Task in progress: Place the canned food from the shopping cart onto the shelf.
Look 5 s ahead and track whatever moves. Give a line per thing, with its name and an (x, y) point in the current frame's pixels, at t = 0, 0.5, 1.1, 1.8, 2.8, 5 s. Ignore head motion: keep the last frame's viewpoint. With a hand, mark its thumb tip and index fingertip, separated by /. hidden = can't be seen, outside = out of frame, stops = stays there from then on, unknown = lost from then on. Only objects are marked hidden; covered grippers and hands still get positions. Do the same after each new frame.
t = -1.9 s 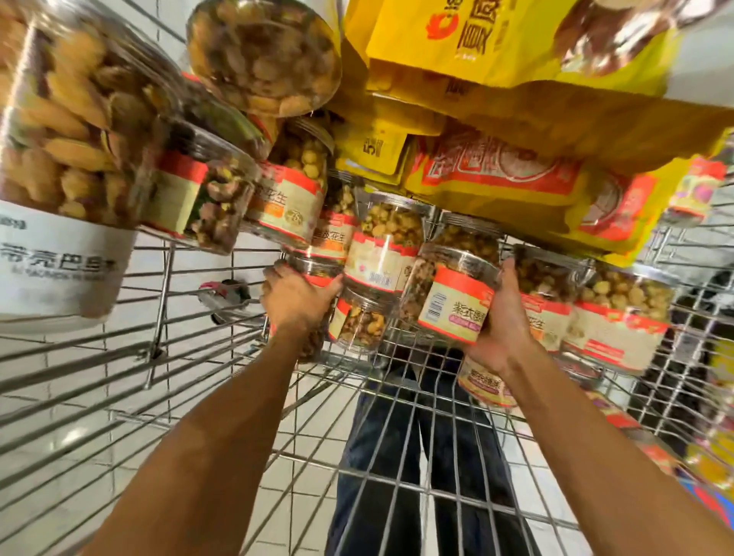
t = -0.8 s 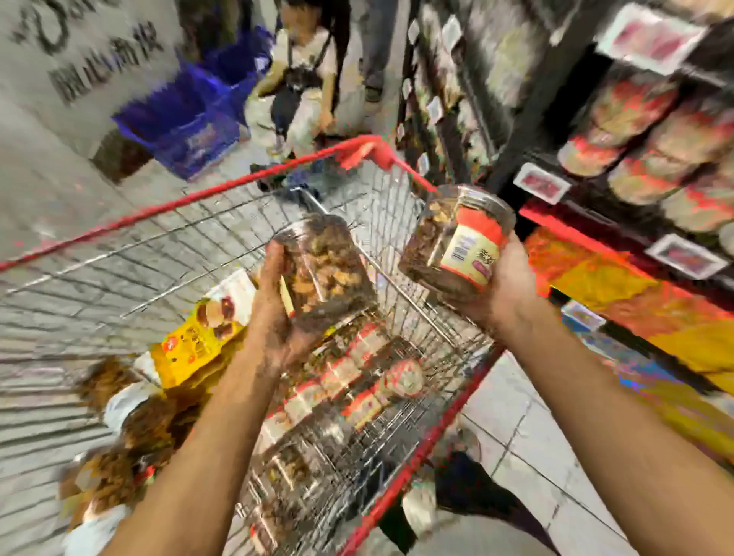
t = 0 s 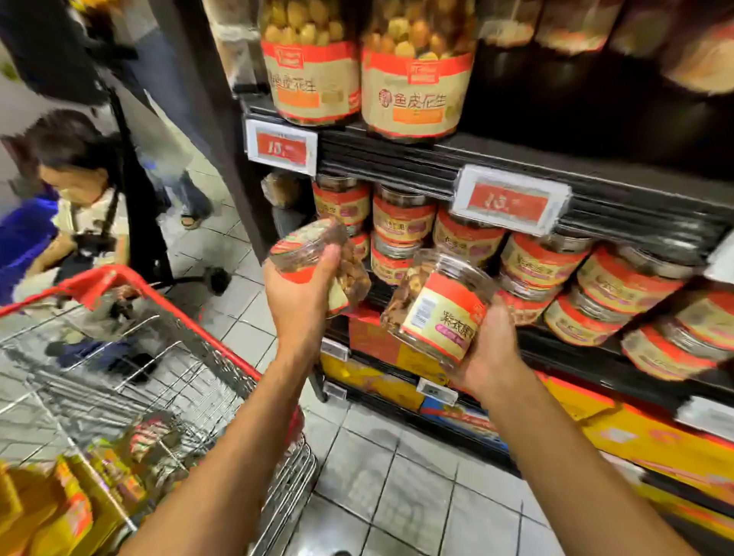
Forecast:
cashew jar with red and yellow label: (322, 266) (326, 237) (345, 241) stops
cashew jar with red and yellow label: (439, 307) (430, 321) (412, 325) (305, 234) (342, 200) (342, 200)
left hand: (331, 245)/(307, 244) (361, 244)/(307, 218) (331, 261)/(313, 241) (311, 235)/(297, 212) (297, 213)/(330, 207) outside
right hand: (473, 282)/(437, 289) (452, 296)/(419, 298) (426, 295)/(396, 296) (389, 220)/(340, 223) (359, 221)/(328, 223) outside

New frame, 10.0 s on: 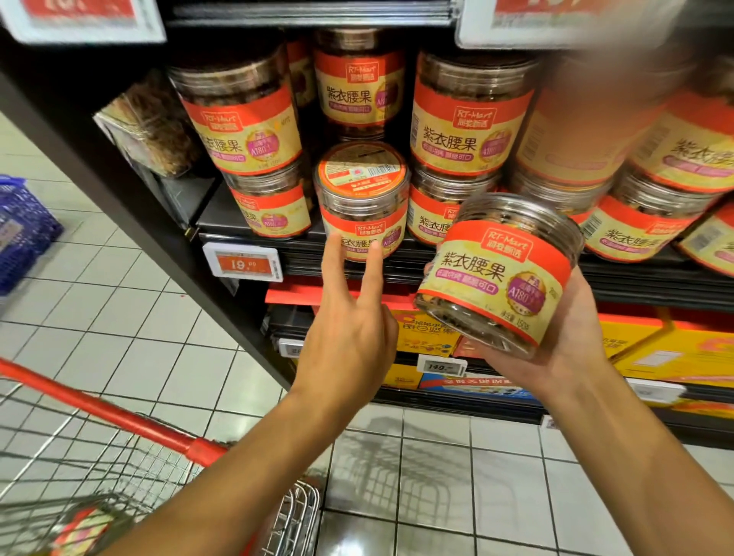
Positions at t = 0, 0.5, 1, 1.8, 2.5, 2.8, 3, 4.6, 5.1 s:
cashew jar with red and yellow label: hidden hidden (328, 160) (350, 115) hidden hidden hidden hidden hidden

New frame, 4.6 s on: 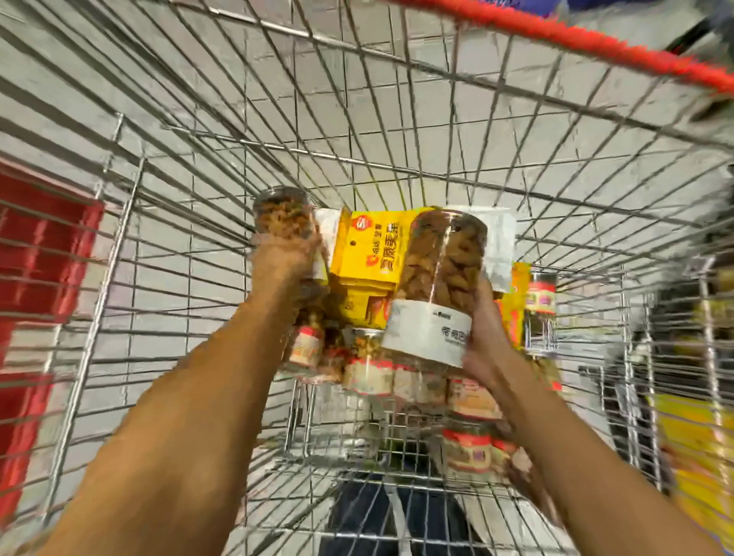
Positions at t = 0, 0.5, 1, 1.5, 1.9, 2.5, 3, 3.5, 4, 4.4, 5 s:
tall almond jar with white label: (289, 243) (532, 490) hidden hidden hidden hidden hidden hidden hidden hidden hidden
tall almond jar with white label: (436, 289) outside hidden hidden hidden hidden hidden hidden hidden hidden hidden

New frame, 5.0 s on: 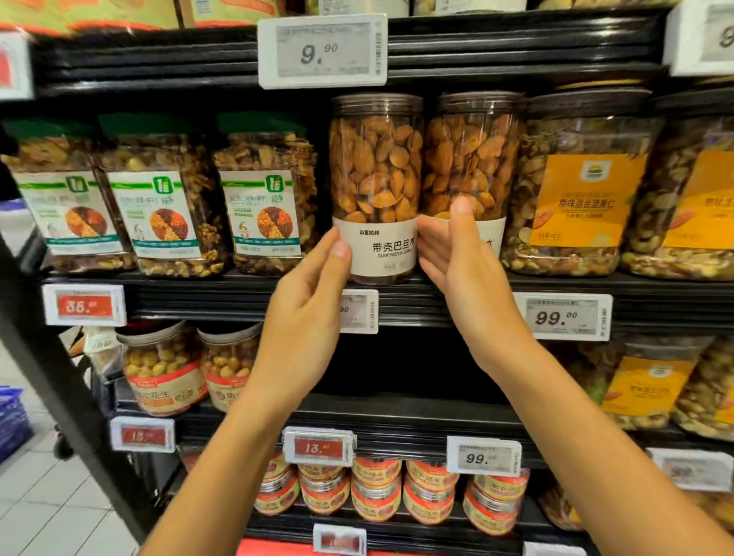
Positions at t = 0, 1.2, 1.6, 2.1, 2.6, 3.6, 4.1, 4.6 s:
left hand: (343, 236)/(334, 215) (334, 200)/(364, 212) (342, 206)/(373, 211) outside unknown
right hand: (457, 199)/(393, 216) (457, 212)/(414, 215) (453, 212)/(407, 220) outside unknown

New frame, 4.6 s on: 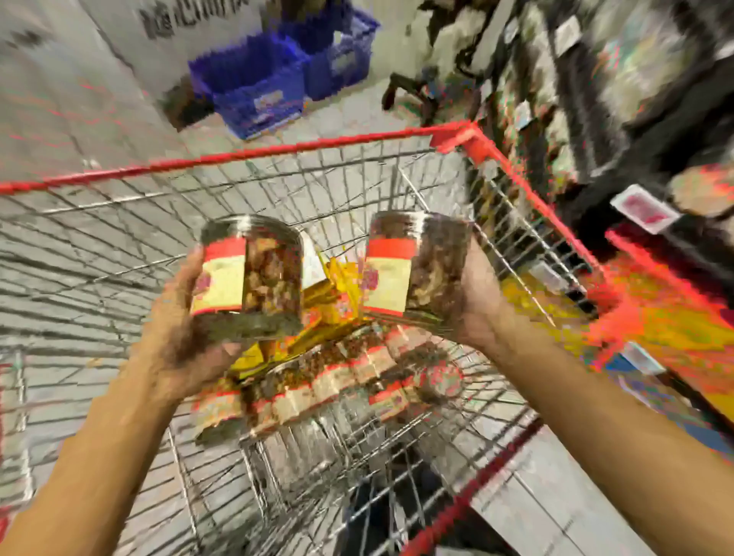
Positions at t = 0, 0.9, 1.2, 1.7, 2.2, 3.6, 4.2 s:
cashew jar with red and yellow label: (249, 279) outside outside outside outside outside hidden
cashew jar with red and yellow label: (415, 269) outside outside outside outside outside outside
left hand: (195, 243)/(249, 257) outside outside outside outside outside outside
right hand: (444, 216)/(397, 248) outside outside outside outside outside outside

